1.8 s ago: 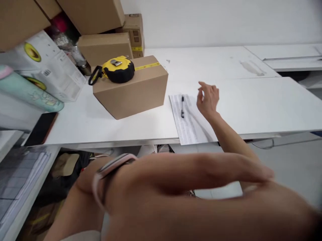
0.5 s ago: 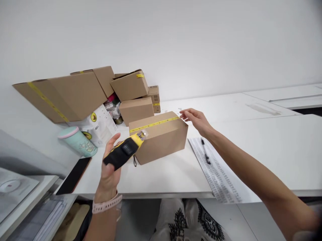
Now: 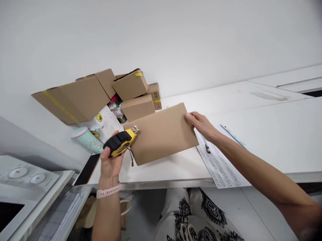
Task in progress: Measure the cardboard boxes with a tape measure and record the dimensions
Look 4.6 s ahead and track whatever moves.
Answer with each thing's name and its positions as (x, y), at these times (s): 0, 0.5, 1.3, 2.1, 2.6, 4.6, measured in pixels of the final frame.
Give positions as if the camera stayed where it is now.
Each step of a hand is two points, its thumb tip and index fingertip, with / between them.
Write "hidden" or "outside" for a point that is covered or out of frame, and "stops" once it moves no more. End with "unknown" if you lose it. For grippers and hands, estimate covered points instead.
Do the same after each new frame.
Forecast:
yellow and black tape measure: (121, 142) (135, 128) (170, 123) (101, 159) (102, 164) (217, 215)
cardboard box with yellow tape stripe: (162, 134) (164, 144) (158, 149) stops
left hand: (111, 144)/(118, 136) (137, 123)/(137, 120) (178, 110)/(177, 118) (99, 147)/(103, 152) (96, 152)/(104, 158) (217, 229)/(211, 195)
right hand: (185, 114)/(183, 120) (186, 126)/(183, 119) (183, 133)/(178, 123) (178, 135)/(171, 127) (178, 135)/(170, 126) (152, 125)/(151, 126)

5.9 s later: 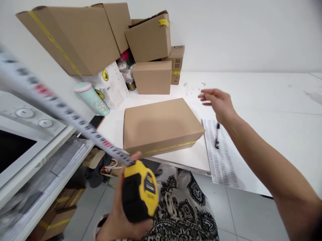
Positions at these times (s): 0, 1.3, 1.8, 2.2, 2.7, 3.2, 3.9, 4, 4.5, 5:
yellow and black tape measure: (140, 191) (159, 150) (184, 146) (189, 149) (205, 162) (203, 163) (186, 158) (188, 149) (167, 87) (160, 94)
cardboard box with yellow tape stripe: (161, 127) (176, 108) (174, 106) stops
black and clear pen: (217, 135) (217, 135) (217, 135) (217, 135) (217, 135) (217, 135) (217, 135) (217, 135) (217, 135) (271, 118)
left hand: (153, 206)/(140, 159) (155, 140)/(164, 125) (192, 131)/(195, 140) (198, 132)/(200, 147) (224, 152)/(222, 159) (223, 151)/(221, 157) (210, 168)/(201, 148) (212, 165)/(201, 135) (181, 94)/(171, 69) (215, 125)/(226, 107)
right hand: (204, 94)/(200, 92) (201, 79)/(200, 71) (183, 76)/(183, 84) (182, 79)/(182, 84) (182, 82)/(184, 83) (179, 83)/(183, 85) (194, 55)/(194, 64) (200, 51)/(199, 65) (219, 125)/(226, 128) (250, 121)/(243, 116)

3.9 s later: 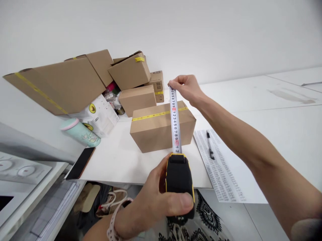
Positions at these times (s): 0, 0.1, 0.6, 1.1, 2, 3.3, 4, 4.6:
yellow and black tape measure: (180, 185) (180, 174) (152, 110) (149, 116) stops
black and clear pen: (210, 145) (210, 145) (210, 145) (244, 126) (252, 135) (249, 137) stops
left hand: (196, 202)/(189, 173) (198, 198)/(187, 158) (164, 117)/(151, 97) (200, 141)/(204, 124) (236, 180)/(228, 153) stops
right hand: (166, 84)/(169, 90) (167, 85)/(170, 94) (209, 135)/(216, 136) (232, 128)/(226, 124) (224, 136)/(231, 140) stops

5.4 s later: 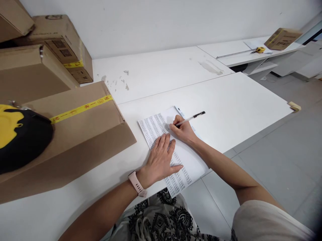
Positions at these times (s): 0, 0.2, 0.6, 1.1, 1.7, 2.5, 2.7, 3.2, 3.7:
yellow and black tape measure: (20, 136) (20, 136) (20, 136) (20, 136) (20, 136) (20, 136) (20, 136) outside outside
cardboard box with yellow tape stripe: (68, 139) (68, 139) (68, 139) (68, 139) (68, 139) (68, 139) (68, 139) (68, 139) (66, 161)
black and clear pen: (189, 119) (189, 119) (190, 118) (190, 118) (189, 118) (171, 135) stops
right hand: (170, 125)/(176, 127) (170, 126)/(176, 127) (170, 125)/(175, 127) (171, 125)/(176, 126) (172, 125)/(176, 126) (174, 121)/(165, 115) (175, 121)/(168, 112) (164, 126)/(158, 123) (124, 152)/(116, 132)

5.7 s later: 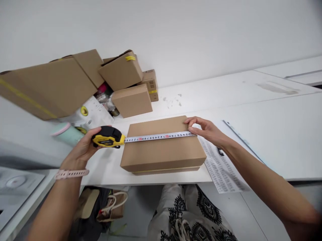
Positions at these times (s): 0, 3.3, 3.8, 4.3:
yellow and black tape measure: (108, 138) (102, 240) (126, 228) (156, 214)
cardboard box with yellow tape stripe: (162, 145) (162, 145) (162, 146) (158, 132)
left hand: (101, 128)/(109, 128) (107, 192)/(122, 180) unknown
right hand: (188, 128)/(191, 129) (195, 130)/(194, 130) (198, 132)/(194, 120) (180, 114)/(175, 104)

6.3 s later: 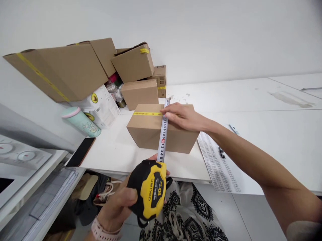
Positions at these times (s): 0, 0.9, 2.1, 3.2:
yellow and black tape measure: (148, 189) (131, 170) (113, 148) (155, 115)
cardboard box with yellow tape stripe: (164, 128) (164, 126) (156, 137) (156, 137)
black and clear pen: (222, 153) (222, 153) (222, 153) (257, 121)
left hand: (130, 193)/(153, 158) (127, 186)/(129, 145) (125, 156)/(103, 127) (211, 157)/(218, 149)
right hand: (167, 113)/(161, 114) (201, 122)/(195, 113) (222, 136)/(223, 135) (250, 129)/(244, 121)

